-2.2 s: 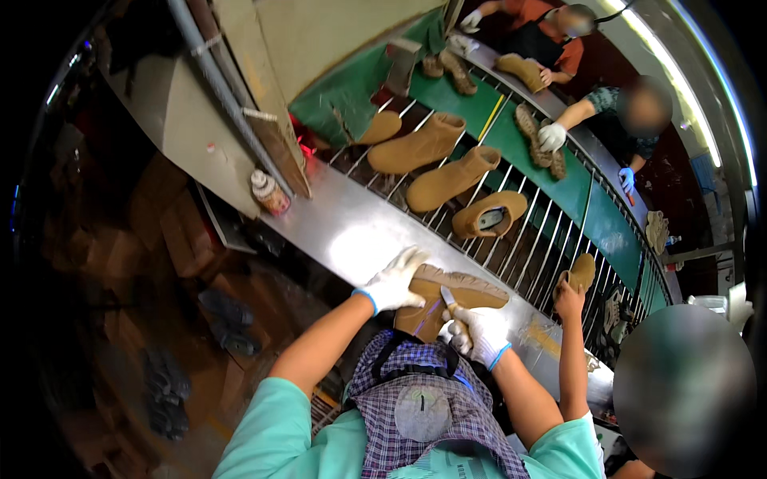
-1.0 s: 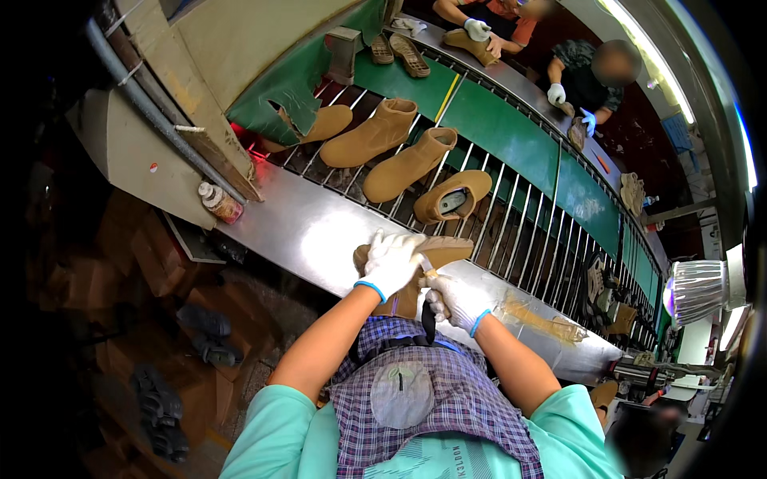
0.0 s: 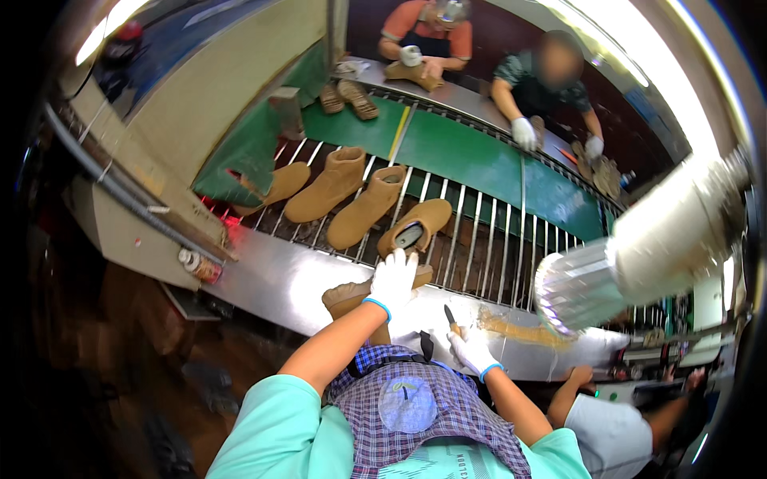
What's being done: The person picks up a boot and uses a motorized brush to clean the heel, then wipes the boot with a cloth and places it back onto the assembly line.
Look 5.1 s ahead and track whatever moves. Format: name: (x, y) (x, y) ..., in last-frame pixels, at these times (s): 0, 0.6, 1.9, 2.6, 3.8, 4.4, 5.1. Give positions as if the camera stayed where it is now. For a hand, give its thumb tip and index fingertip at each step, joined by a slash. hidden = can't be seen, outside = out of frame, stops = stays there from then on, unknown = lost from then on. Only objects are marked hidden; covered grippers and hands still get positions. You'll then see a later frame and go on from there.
tan suede boot with sole: (374, 299) (371, 313) (375, 310) (371, 308) (361, 316) (357, 315) (355, 314)
wooden-handled knife: (453, 323) (436, 298) (351, 321) (379, 312) (407, 303) (404, 305) (401, 303)
left hand: (412, 285)/(411, 256) (331, 330)/(322, 297) (346, 322)/(344, 293) (354, 322)/(368, 297) (380, 307)/(376, 282) (390, 308)/(382, 275) (386, 306)/(382, 277)
right hand: (448, 331)/(450, 338) (426, 311)/(430, 305) (350, 336)/(360, 325) (377, 321)/(389, 314) (412, 310)/(419, 310) (405, 314)/(417, 313) (398, 308)/(413, 313)

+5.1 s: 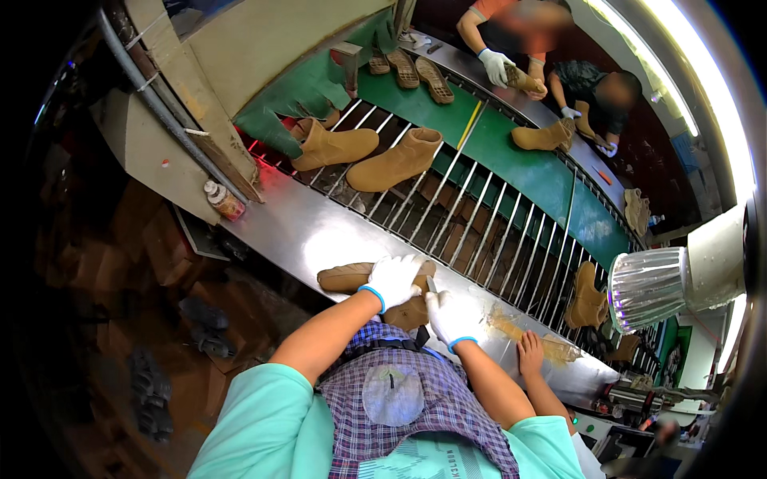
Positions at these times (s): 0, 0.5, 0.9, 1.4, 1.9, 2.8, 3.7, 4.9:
tan suede boot with sole: (383, 289) (381, 287) (379, 281) (373, 280) (372, 278) (371, 279) (363, 278) (521, 193)
wooden-handled knife: (433, 289) (430, 289) (412, 288) (409, 283) (407, 277) (421, 282) hidden hidden
left hand: (417, 288)/(420, 258) (415, 287)/(418, 255) (408, 280)/(413, 251) (405, 279)/(410, 251) (403, 277)/(408, 247) (403, 281)/(417, 258) (294, 389)/(290, 383) (276, 245)/(270, 229)
right hand: (430, 293)/(441, 301) (429, 296)/(438, 303) (405, 290)/(418, 291) (406, 289)/(417, 291) (404, 283)/(417, 289) (424, 283)/(420, 296) (358, 277)/(354, 239) (420, 223)/(433, 214)

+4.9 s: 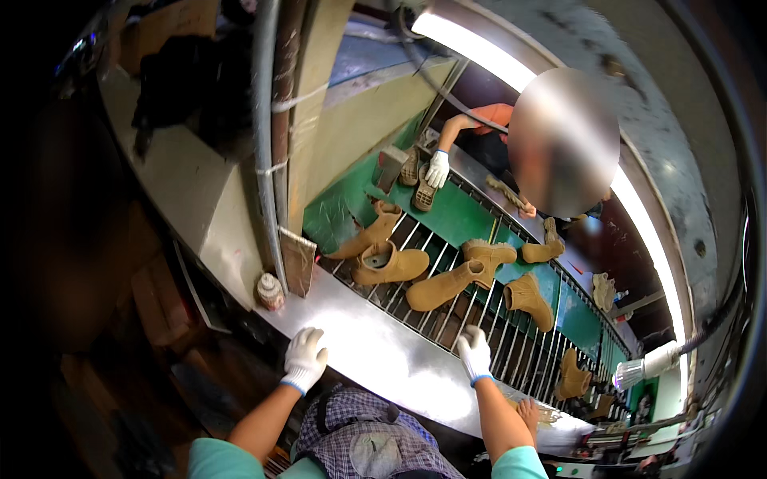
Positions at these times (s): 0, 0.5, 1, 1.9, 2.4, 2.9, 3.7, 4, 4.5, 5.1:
brown rubber sole: hidden hidden hidden hidden hidden (443, 165) (468, 337) (438, 359) (444, 365) (438, 379)
brown rubber sole: (409, 168) (409, 168) (409, 168) (409, 168) (409, 168) (409, 168) (455, 338) (415, 357) (400, 361) (367, 353)
brown rubber sole: (425, 192) (425, 192) (425, 192) (434, 198) (490, 186) hidden hidden hidden hidden hidden
left hand: (323, 350)/(316, 333) (342, 332)/(330, 318) (340, 329)/(327, 318) (345, 338)/(334, 325) (362, 335)/(352, 315) (368, 335)/(355, 327) (364, 330)/(352, 312) (373, 323)/(361, 306) (387, 374)/(385, 358) outside
right hand: (460, 337)/(469, 329) (363, 414)/(357, 405) (398, 247)/(395, 244) (434, 222)/(429, 204) (446, 203)/(449, 194) (417, 177)/(421, 170) (458, 379)/(462, 365) (418, 411)/(420, 396) (416, 407)/(417, 393) (469, 452)/(472, 440)

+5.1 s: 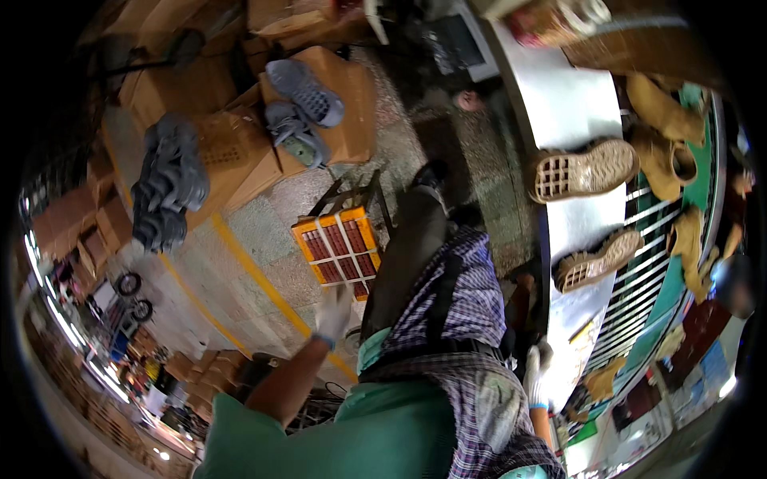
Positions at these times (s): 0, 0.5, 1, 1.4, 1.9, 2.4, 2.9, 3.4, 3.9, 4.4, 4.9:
tan suede boot upper: (663, 162) (663, 162) (663, 162) (663, 162) (663, 162) (663, 162) (667, 374) (595, 350) (588, 348) (543, 406) (516, 399)
brown rubber sole: (598, 260) (598, 260) (598, 260) (598, 260) (598, 260) (598, 260) (598, 260) (598, 260) (602, 282) (563, 371) (558, 382)
left hand: (367, 280)/(359, 269) (420, 356)/(419, 352) (393, 351)/(395, 351) (357, 322)/(362, 325) (412, 190)/(419, 183) (397, 269)/(392, 258) (554, 256)/(583, 226) (560, 187)/(582, 160) (637, 265)/(628, 246) (580, 345)/(605, 330) (562, 365)/(586, 349)
right hand: (534, 347)/(545, 337) (562, 327)/(563, 320) (552, 352)/(553, 344) (557, 412)/(557, 404) (629, 279)/(635, 268) (664, 168)/(658, 163) (645, 359)/(654, 342) (582, 343)/(595, 343) (587, 348)/(587, 328) (563, 391)/(554, 352) (540, 387)/(524, 352)

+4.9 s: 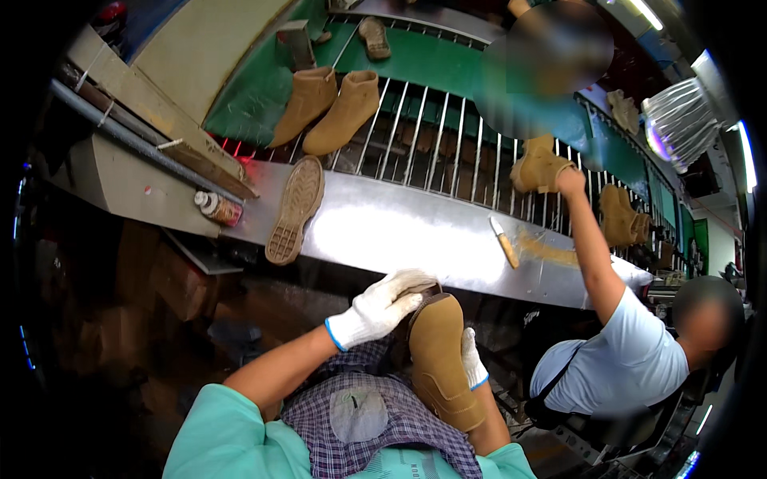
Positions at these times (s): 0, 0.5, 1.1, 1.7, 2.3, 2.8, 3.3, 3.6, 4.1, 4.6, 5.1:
tan suede boot upper: (441, 362) (446, 359) (461, 350) (483, 284) (452, 281) (447, 262) (437, 281) (446, 242) (477, 264) (557, 282) (514, 276)
brown rubber sole: (410, 319) (419, 308) (431, 293) (432, 269) (414, 200) (431, 187) (483, 177) (431, 159) (516, 195) (580, 260) (541, 225)
left hand: (417, 304)/(427, 270) (438, 346)/(439, 282) (449, 332)/(449, 271) (501, 212)/(501, 161) (427, 177)/(415, 144) (457, 187)/(480, 133) (452, 241)/(463, 159) (453, 213)/(426, 122) (457, 124)/(471, 133) (530, 151)/(534, 155) (507, 148)/(491, 148)
right hand: (474, 328)/(429, 326) (462, 323)/(428, 323) (471, 312)/(438, 311) (494, 228)/(478, 234) (471, 186)/(441, 134) (499, 179)/(492, 125) (501, 213)/(505, 155) (530, 166)/(476, 158) (507, 214)/(521, 174) (550, 176)/(538, 169) (519, 218)/(509, 185)

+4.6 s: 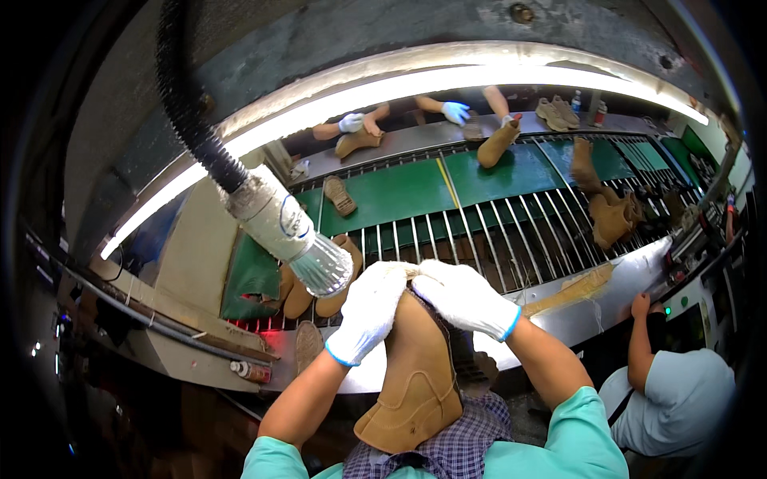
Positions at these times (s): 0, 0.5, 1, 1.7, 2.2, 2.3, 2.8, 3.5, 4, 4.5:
tan suede boot upper: (413, 374) (398, 376) (397, 370) (389, 368) (413, 372) (415, 372) (390, 352) (359, 351) (376, 336) (411, 341)
brown rubber sole: (459, 341) (422, 328) (417, 316) (412, 310) (462, 369) (464, 368) (436, 358) (389, 325) (402, 332) (432, 339)
left hand: (398, 274)/(411, 271) (382, 281)/(380, 283) (360, 264)/(375, 261) (339, 269)/(350, 250) (397, 317)/(392, 281) (398, 314)/(390, 282) (371, 292)/(373, 268) (348, 357)/(349, 325) (373, 359)/(375, 312) (408, 365)/(408, 320)
right hand: (419, 285)/(421, 279) (423, 324)/(415, 299) (407, 345)/(420, 279) (388, 349)/(396, 272) (408, 334)/(410, 275) (411, 332)/(409, 274) (393, 317)/(406, 265) (432, 333)/(435, 308) (402, 333)/(396, 299) (439, 343)/(435, 322)

